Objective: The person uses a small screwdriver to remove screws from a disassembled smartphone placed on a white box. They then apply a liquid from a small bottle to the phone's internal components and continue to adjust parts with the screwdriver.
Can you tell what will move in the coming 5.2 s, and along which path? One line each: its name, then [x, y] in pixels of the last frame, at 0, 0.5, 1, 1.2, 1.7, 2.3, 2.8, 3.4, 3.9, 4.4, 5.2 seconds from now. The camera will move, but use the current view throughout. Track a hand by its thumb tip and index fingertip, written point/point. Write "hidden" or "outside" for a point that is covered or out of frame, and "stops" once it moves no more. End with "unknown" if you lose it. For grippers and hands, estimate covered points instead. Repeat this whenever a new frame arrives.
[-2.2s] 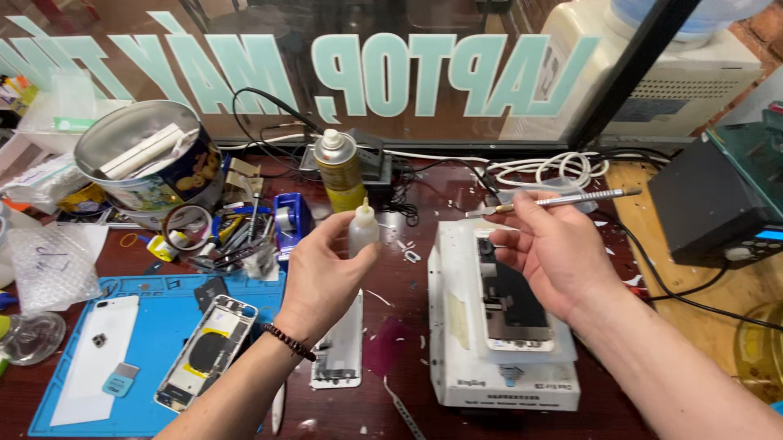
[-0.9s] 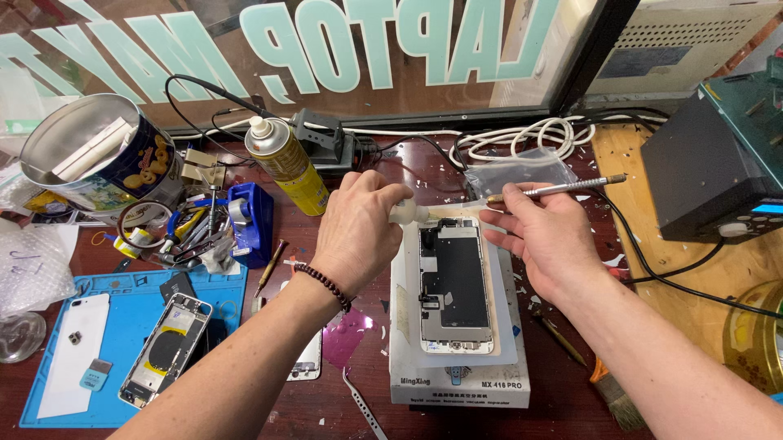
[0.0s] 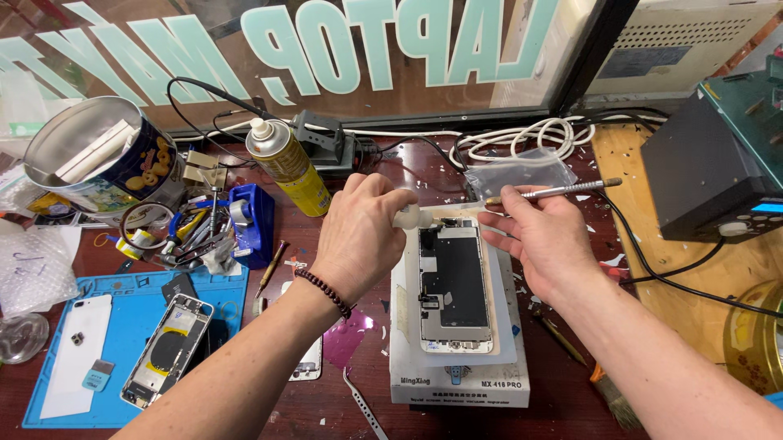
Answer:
small translucent dropper bottle: [410, 218] [406, 218] [403, 214] [372, 192] [278, 228] [284, 221] stops
silver-handled craft knife: [546, 193] [545, 193] [544, 194] [548, 191] [559, 189] [559, 193] [541, 203] [540, 201] [535, 201] [531, 198] [527, 194]
small black flex cable: [429, 237] [429, 237] [429, 237] [429, 237] [429, 237] [429, 237] [448, 227] [444, 229] stops
left hand: [391, 230]/[412, 203] [390, 228]/[408, 203] [389, 224]/[407, 198] [369, 209]/[360, 188] [288, 232]/[265, 225] [295, 229]/[275, 228] [444, 232]/[452, 210] [440, 235]/[443, 226] stops
right hand: [509, 189]/[507, 194] [509, 190]/[506, 195] [508, 191]/[506, 194] [509, 189]/[508, 195] [520, 188]/[521, 189] [514, 198]/[512, 199] [494, 209]/[493, 209] [497, 206]/[494, 206] [490, 208]/[489, 208] stops

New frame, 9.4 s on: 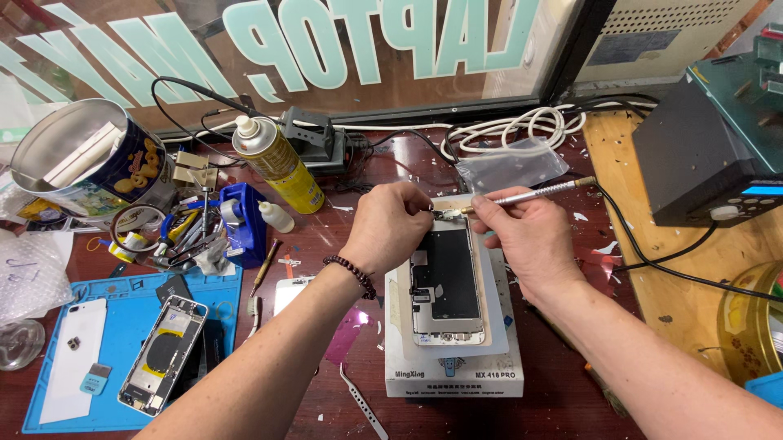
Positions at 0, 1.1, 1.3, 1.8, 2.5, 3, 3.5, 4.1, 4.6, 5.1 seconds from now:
silver-handled craft knife: [520, 197] [521, 205] [516, 209] [518, 206] [516, 209] [517, 205] [515, 207] [513, 209] [526, 200] [554, 176]
small black flex cable: [433, 214] [433, 213] [428, 215] [430, 215] [430, 216] [431, 213] [432, 213] [431, 213] [423, 209] [388, 211]
left hand: [426, 213]/[427, 208] [428, 221]/[426, 206] [426, 232]/[421, 210] [421, 226]/[423, 212] [418, 215]/[422, 217] [417, 217]/[421, 217] [417, 217]/[421, 217] [417, 219]/[421, 217] [414, 213]/[417, 216] [386, 205]/[387, 211]
right hand: [478, 202]/[477, 205] [476, 206]/[475, 208] [477, 209]/[476, 208] [476, 208]/[474, 205] [478, 209]/[475, 207] [475, 206]/[472, 207] [475, 207]/[472, 206] [470, 211]/[468, 207] [481, 201]/[475, 199] [532, 195]/[515, 189]

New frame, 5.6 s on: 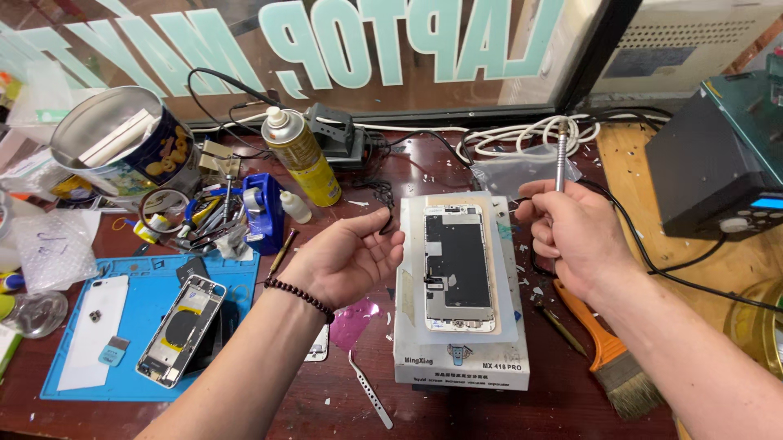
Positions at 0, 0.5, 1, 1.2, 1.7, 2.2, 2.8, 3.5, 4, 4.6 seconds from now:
silver-handled craft knife: [560, 178] [460, 156] [384, 182] [378, 180] [382, 188] [366, 185] [424, 160] [517, 262] [501, 266] [527, 253]
small black flex cable: [387, 215] [302, 217] [238, 219] [231, 219] [253, 245] [198, 305] [189, 311] [175, 320] stops
left hand: [385, 209]/[390, 223] [311, 219]/[321, 226] [269, 218]/[277, 224] [264, 215]/[273, 221] [258, 260]/[265, 264] [193, 309]/[195, 312] [181, 272]/[180, 276] [412, 283]/[419, 278] [428, 295]/[426, 288] [434, 287]/[436, 276]
right hand: [537, 202]/[525, 192] [438, 178]/[428, 176] [364, 204]/[358, 200] [361, 204]/[353, 199] [367, 210]/[361, 207] [351, 207]/[345, 205] [406, 178]/[399, 177] [495, 286]/[496, 280] [489, 288]/[490, 284] [505, 269]/[499, 268]

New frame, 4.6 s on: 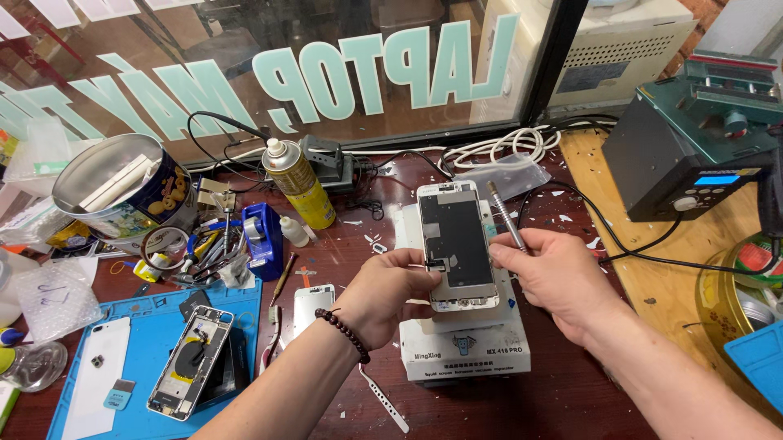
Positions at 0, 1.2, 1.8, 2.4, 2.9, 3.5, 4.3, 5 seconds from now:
silver-handled craft knife: [515, 236] [516, 209] [515, 212] [490, 194] [492, 197] [492, 191] [566, 344] [556, 368]
white phone screen assembly with black backing: [456, 244] [460, 217] [461, 221] [459, 247] [457, 252] [457, 255] [442, 234] [432, 228]
left hand: [437, 276]/[438, 267] [435, 253]/[446, 238] [435, 256]/[446, 240] [434, 276]/[443, 260] [432, 278]/[440, 265] [430, 279]/[439, 270] [424, 262]/[432, 251] [409, 252]/[423, 240]
right hand: [498, 252]/[492, 253] [500, 228]/[493, 223] [501, 231]/[494, 227] [472, 218]/[475, 192] [471, 222]/[481, 203] [472, 216]/[479, 200] [558, 342]/[560, 335] [551, 324]/[554, 309]

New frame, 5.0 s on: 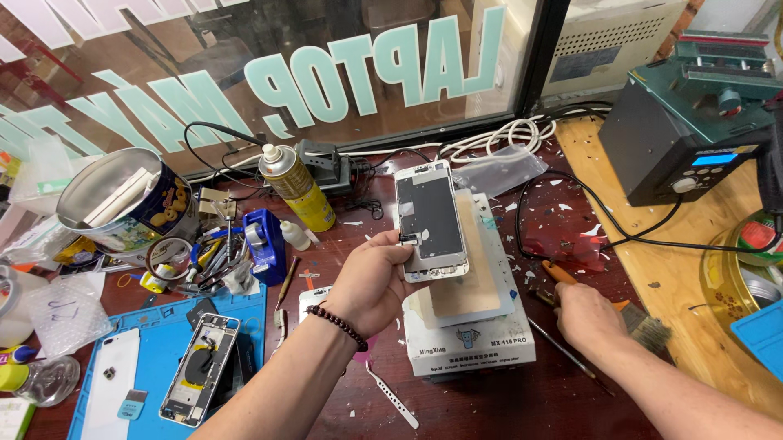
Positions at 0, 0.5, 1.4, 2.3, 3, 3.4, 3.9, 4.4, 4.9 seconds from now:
white phone screen assembly with black backing: [431, 220] [438, 222] [453, 226] stops
brass precision screwdriver: [551, 301] [555, 196] [516, 208] [490, 228] [510, 202] [497, 201] [522, 191] [511, 192] [549, 186]
brass screwdriver with pink cap: [286, 282] [286, 282] [286, 282] [286, 282] [286, 282] [290, 276] [288, 265] [450, 185] [492, 204]
left hand: [410, 245]/[423, 233] [425, 249]/[428, 240] [431, 245]/[416, 220] [464, 275]/[460, 260] [360, 271]/[359, 271] [280, 295]/[281, 294] [286, 286]/[280, 282] [440, 220]/[435, 217] [467, 229]/[469, 229]
right hand: [558, 310]/[560, 296] [548, 203]/[563, 158] [510, 211]/[532, 160] [478, 246]/[494, 189] [493, 203]/[492, 207] [472, 212]/[468, 211] [494, 182]/[475, 194] [451, 205]/[456, 186] [500, 202]/[516, 157]

